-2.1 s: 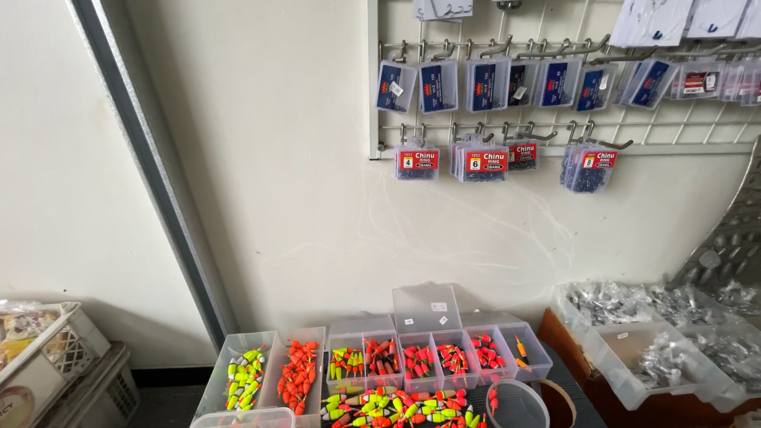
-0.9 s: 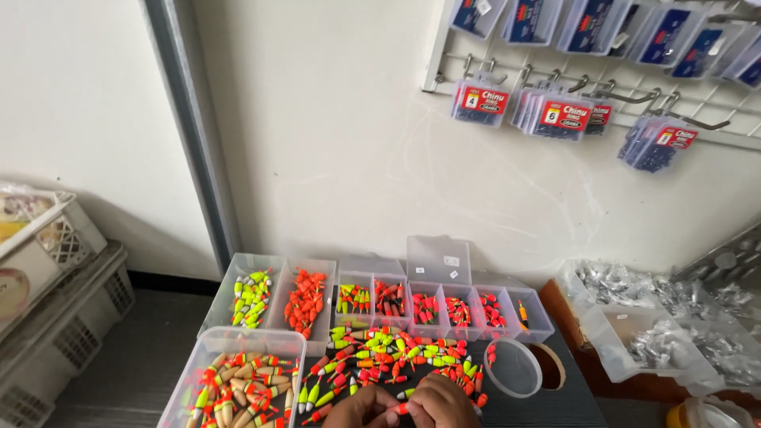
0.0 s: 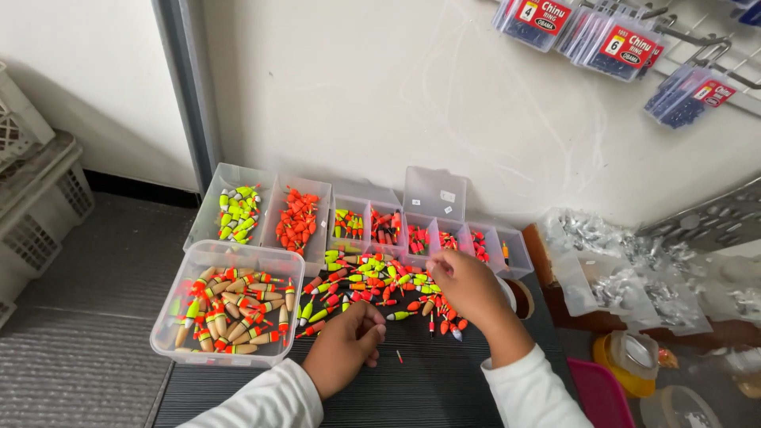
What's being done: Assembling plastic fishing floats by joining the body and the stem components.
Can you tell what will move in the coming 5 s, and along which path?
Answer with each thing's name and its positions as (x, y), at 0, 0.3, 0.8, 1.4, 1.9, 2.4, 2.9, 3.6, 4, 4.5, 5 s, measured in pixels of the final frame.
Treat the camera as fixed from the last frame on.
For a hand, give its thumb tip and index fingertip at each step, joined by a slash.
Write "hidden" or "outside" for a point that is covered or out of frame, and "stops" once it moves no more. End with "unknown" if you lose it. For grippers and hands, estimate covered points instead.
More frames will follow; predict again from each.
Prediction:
yellow float with white tip: (400, 315) (400, 315) (389, 331) (397, 340) (419, 340) (420, 348) (423, 346) (422, 345) (421, 345) (420, 342) (311, 217)
left hand: (381, 329)/(383, 328) (380, 327)/(382, 326) (379, 314)/(384, 337) (398, 343)/(392, 345) (421, 338)/(414, 342) (422, 337)/(406, 347) (419, 340)/(412, 349) (419, 343)/(412, 345) (416, 333)/(407, 352) (414, 332)/(407, 350) (413, 347)/(412, 342)
right hand: (432, 263)/(430, 275) (416, 324)/(411, 308) (404, 336)/(405, 338) (412, 342)/(406, 359) (433, 342)/(421, 355) (431, 348)/(422, 360) (434, 348)/(422, 361) (435, 348)/(423, 361) (437, 347)/(424, 363) (435, 344)/(423, 357) (335, 221)/(337, 244)

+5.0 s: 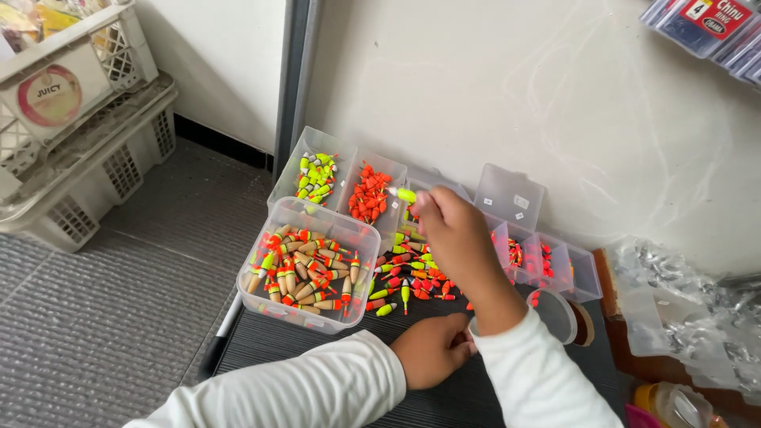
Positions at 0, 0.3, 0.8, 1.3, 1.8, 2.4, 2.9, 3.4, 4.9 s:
red float: hidden hidden (411, 274) (486, 359) (490, 366) stops
left hand: (472, 348)/(470, 343) (461, 357)/(464, 354) (473, 358)/(473, 358) (482, 341)/(466, 358) (484, 362)/(474, 369) (488, 368)/(478, 367) (493, 371)/(477, 367) (491, 352)/(474, 372) (492, 371)/(490, 374)
right hand: (428, 202)/(424, 227) (403, 231)/(404, 245) (410, 280)/(408, 270) (486, 365)/(482, 348) (501, 369)/(490, 344) (501, 371)/(495, 352) stops

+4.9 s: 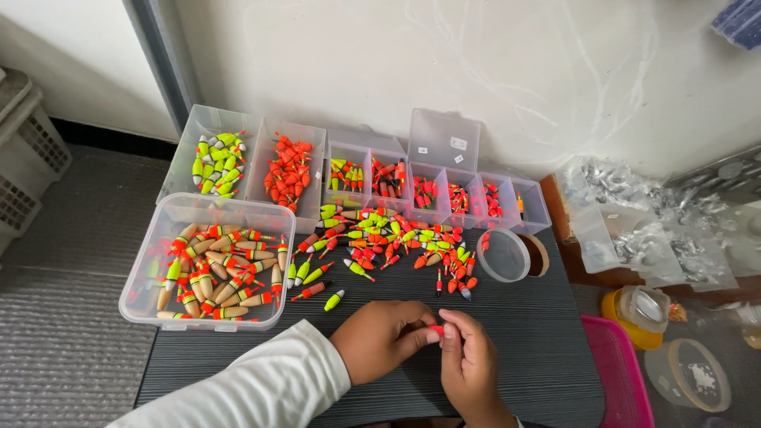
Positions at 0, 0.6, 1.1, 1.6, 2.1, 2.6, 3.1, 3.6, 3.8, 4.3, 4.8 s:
red float: (436, 331) (438, 329) (460, 202) hidden hidden hidden hidden hidden hidden hidden hidden
orange float: (421, 262) (421, 262) (421, 262) (427, 291) (435, 324) (431, 324) (429, 322) stops
left hand: (435, 335)/(434, 338) (432, 324)/(426, 343) (422, 325)/(424, 313) (418, 298)/(406, 302) (429, 315)/(419, 331) (429, 314)/(417, 344) (426, 311)/(420, 335) (426, 311)/(420, 333) (429, 321)/(422, 328) stops
right hand: (448, 330)/(443, 312) (447, 326)/(442, 308) (468, 221)/(462, 200) (421, 260)/(418, 253) (442, 324)/(435, 335) stops

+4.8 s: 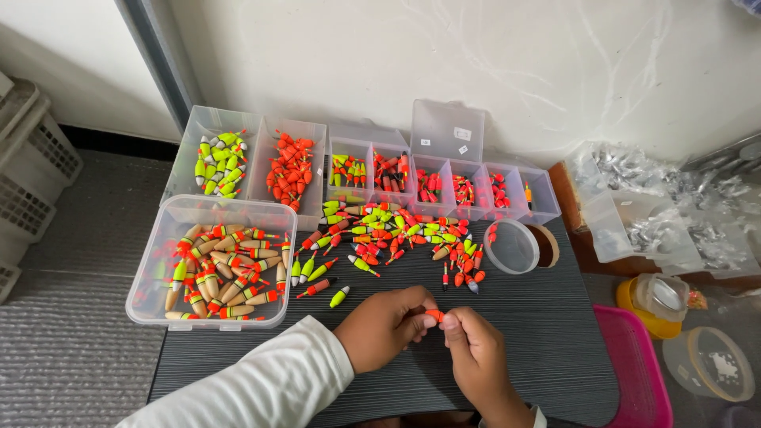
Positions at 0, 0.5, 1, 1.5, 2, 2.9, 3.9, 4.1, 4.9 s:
orange float: (434, 315) (435, 314) (435, 315) (430, 314) (400, 266) hidden hidden hidden hidden
yellow float with orange top: (361, 265) (361, 265) (361, 265) (361, 265) hidden hidden (412, 266) (405, 266) (411, 262)
left hand: (430, 317)/(430, 326) (433, 322)/(434, 320) (432, 321)/(436, 319) (432, 319)/(431, 317) (403, 271)/(398, 275) (431, 334)/(428, 334) (400, 261)/(402, 277) (402, 268)/(402, 269) (399, 255)/(402, 282)
right hand: (448, 321)/(441, 335) (448, 319)/(441, 338) (449, 319)/(441, 339) (445, 320)/(439, 336) (421, 260)/(418, 283) (339, 266)/(340, 263) (428, 268)/(427, 278) (430, 264)/(432, 279) (431, 260)/(428, 268)

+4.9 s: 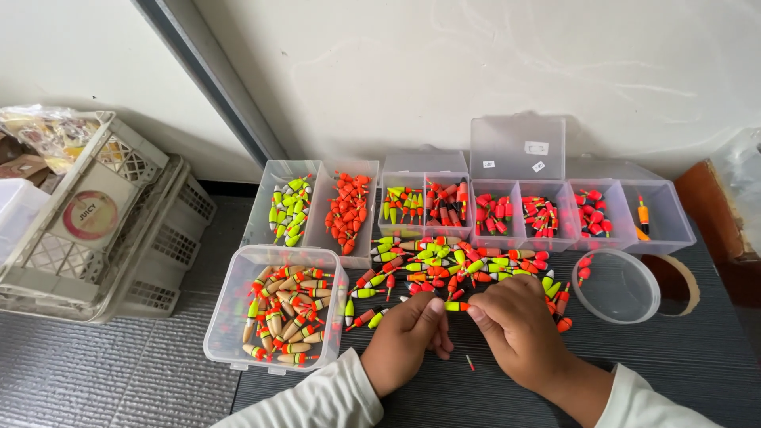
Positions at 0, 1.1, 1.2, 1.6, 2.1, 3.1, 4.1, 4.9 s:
left hand: (440, 300)/(446, 329) (449, 313)/(452, 325) (452, 317)/(452, 322) (449, 311)/(452, 327) (447, 309)/(452, 329) (461, 343)/(460, 342) (448, 315)/(445, 327) (448, 312)/(452, 335)
right hand: (474, 309)/(474, 316) (474, 310)/(479, 329) (473, 309)/(479, 328) (473, 313)/(477, 329) (472, 312)/(477, 328) (440, 255)/(447, 251) (457, 335)/(460, 338) (469, 324)/(472, 334)

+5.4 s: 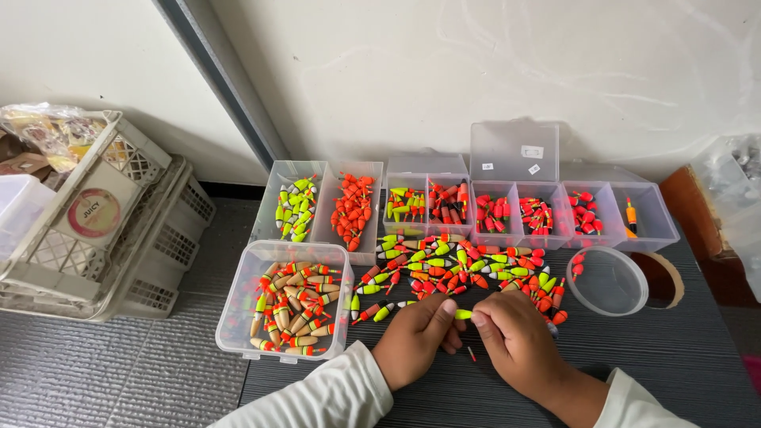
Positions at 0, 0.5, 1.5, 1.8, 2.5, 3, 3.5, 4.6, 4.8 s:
left hand: (452, 303)/(461, 329) (454, 302)/(459, 321) (462, 312)/(467, 319) (461, 311)/(467, 323) (459, 317)/(457, 303) (386, 266)/(352, 233) (416, 314)/(415, 304) (477, 308)/(475, 298) (482, 314)/(482, 300)
right hand: (475, 316)/(477, 327) (477, 313)/(479, 323) (481, 310)/(483, 326) (482, 314)/(485, 325) (507, 312)/(490, 313) (481, 308)/(481, 296) (471, 309)/(474, 291) (491, 301)/(495, 320) (494, 300)/(497, 323)

